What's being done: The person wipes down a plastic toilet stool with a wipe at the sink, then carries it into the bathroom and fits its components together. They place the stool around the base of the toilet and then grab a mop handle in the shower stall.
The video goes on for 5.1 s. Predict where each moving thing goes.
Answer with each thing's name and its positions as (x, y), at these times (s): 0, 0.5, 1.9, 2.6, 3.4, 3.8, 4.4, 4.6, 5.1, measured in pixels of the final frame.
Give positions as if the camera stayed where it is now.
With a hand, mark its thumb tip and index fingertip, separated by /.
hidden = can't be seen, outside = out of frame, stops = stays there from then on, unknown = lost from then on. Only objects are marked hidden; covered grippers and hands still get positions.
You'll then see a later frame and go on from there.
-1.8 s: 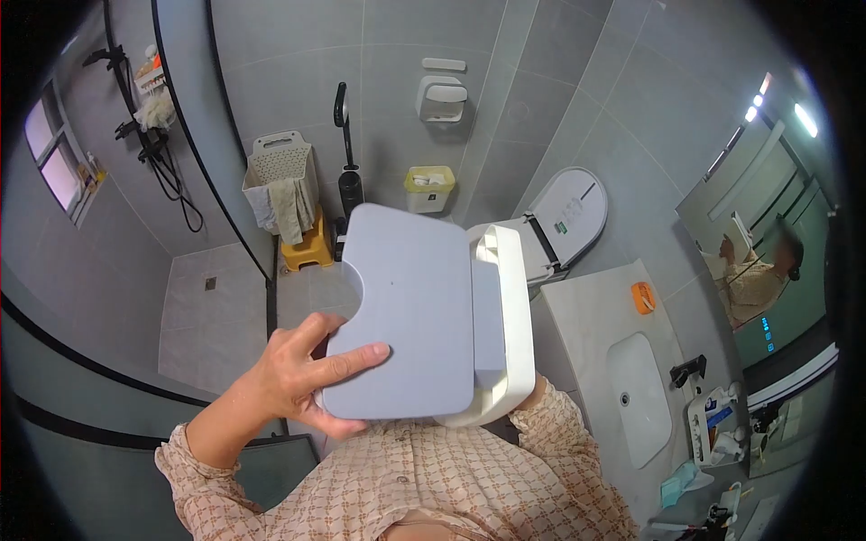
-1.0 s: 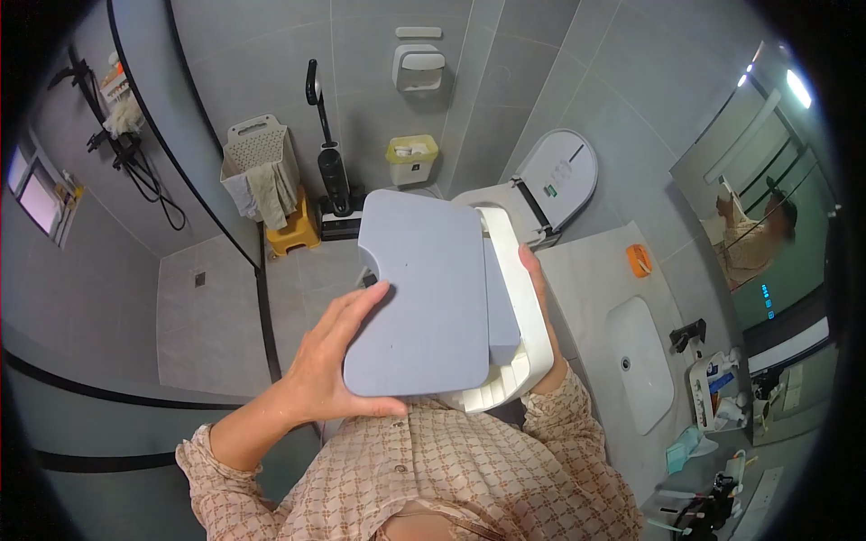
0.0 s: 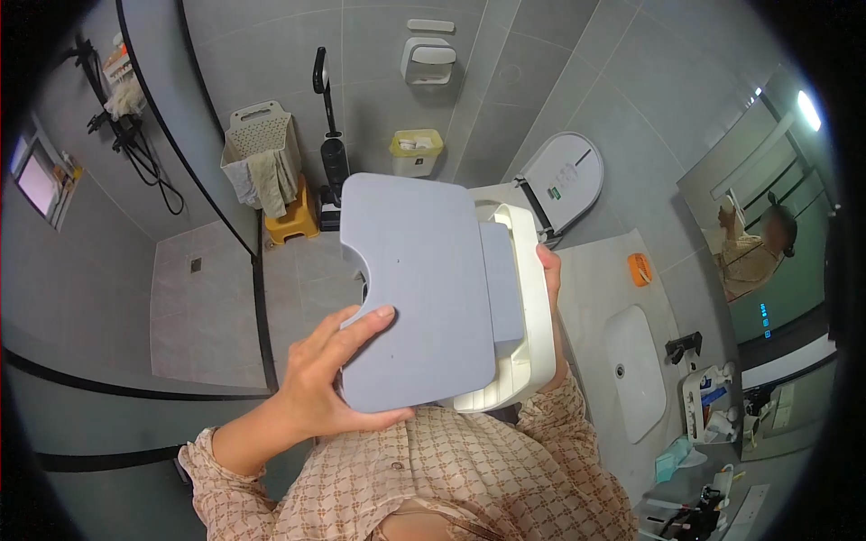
white toilet stool with gray legs: (441, 293) (450, 304) (367, 310) (379, 317) (370, 335) (381, 358) (377, 237) (356, 252) (364, 253)
crumpled white wipe: hidden hidden (297, 347) hidden hidden hidden hidden (256, 164) (267, 183)
left hand: (405, 412)/(389, 314) (411, 416)/(415, 311) (313, 266)/(317, 266) (290, 226)/(289, 210) (315, 263)/(345, 276) (319, 286)/(344, 293) (240, 118)/(264, 123) (245, 132)/(259, 128) (252, 164)/(258, 156)
right hand: (548, 244)/(485, 247) (532, 258)/(466, 260) (434, 253)/(404, 256) (448, 277)/(418, 274) (440, 284)/(414, 263) (443, 325)/(419, 290) (391, 182)/(369, 193) (351, 176)/(340, 190) (339, 180)/(324, 203)

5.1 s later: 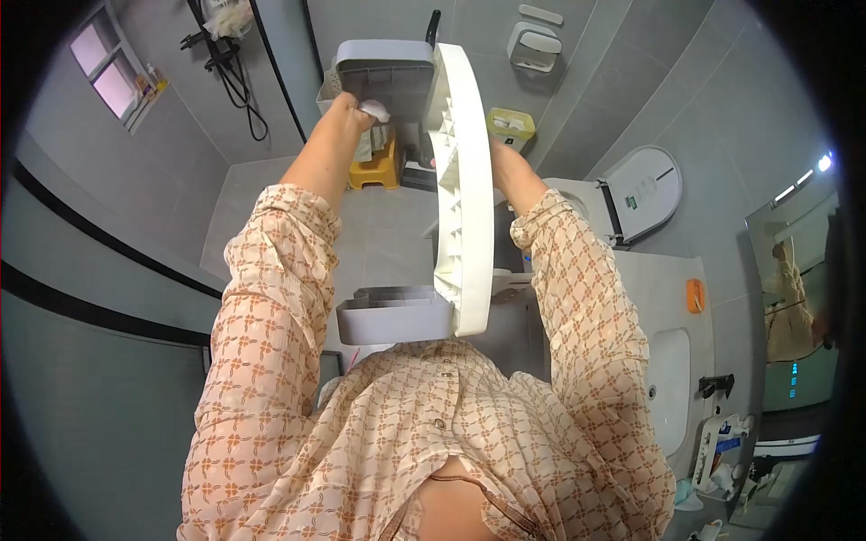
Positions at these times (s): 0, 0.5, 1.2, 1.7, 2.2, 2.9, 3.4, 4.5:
white toilet stool with gray legs: (456, 189) (459, 181) (438, 178) (452, 184) (459, 180) (487, 167) (503, 164) (458, 204)
cream step ladder with gray treads: (507, 257) (507, 257) (507, 257) (507, 257) (507, 257) (507, 257) (507, 257) (499, 350)
crumpled white wipe: (374, 112) (371, 130) (374, 133) (403, 173) hidden hidden hidden hidden
left hand: (362, 93)/(369, 87) (359, 94)/(374, 95) (360, 98)/(375, 104) (427, 250)/(437, 212) (429, 134)/(448, 115) (470, 97)/(491, 88) (494, 166)/(476, 166) (456, 193)/(447, 191)
right hand: (457, 108)/(436, 127) (455, 117)/(433, 121) (453, 87)/(414, 113) (491, 110)/(451, 121) (505, 112)/(463, 114) (528, 144)/(496, 142) (527, 170)/(516, 189) (533, 392)/(531, 392)

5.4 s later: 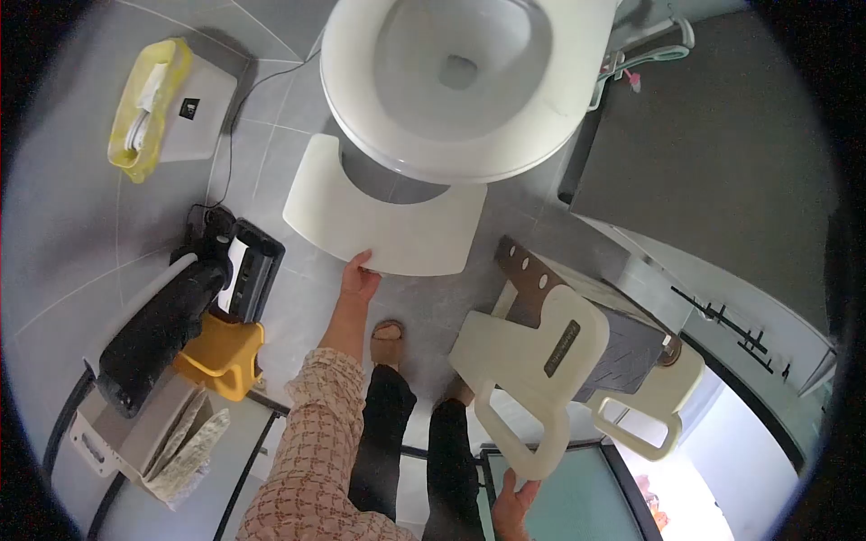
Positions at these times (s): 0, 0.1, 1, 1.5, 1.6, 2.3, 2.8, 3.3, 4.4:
cream step ladder with gray treads: (582, 352) (585, 353) (573, 328) stops
left hand: (366, 250)/(371, 244) (364, 244)/(369, 240) (234, 372)/(247, 364) unknown
right hand: (507, 473)/(532, 459) (496, 472)/(518, 460) outside outside outside outside outside outside outside

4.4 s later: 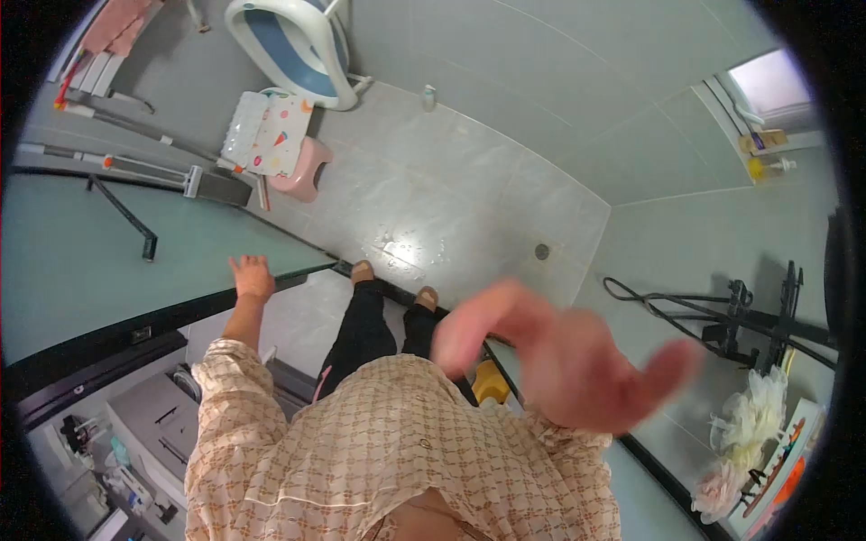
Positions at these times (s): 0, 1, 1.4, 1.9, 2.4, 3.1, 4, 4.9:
flat mop with orange button: (115, 162) (115, 162) (115, 162) (115, 162) (110, 160) (110, 163) (125, 147) (296, 140)
frosted glass door with black frame: (149, 264) (103, 271) stops
left hand: (264, 275)/(260, 262) (232, 144)/(226, 145) (177, 153)/(172, 159) (119, 159)/(109, 167) (108, 154)/(94, 168) (104, 145)/(95, 161) (106, 122)/(117, 136) (301, 77)/(311, 118)
right hand: (657, 347)/(486, 380) (351, 176)/(340, 190) (412, 241)/(412, 255) (361, 187)/(367, 199) (370, 197)/(378, 205) (376, 193)/(380, 202) (395, 219)/(395, 229) (387, 150)/(401, 126)

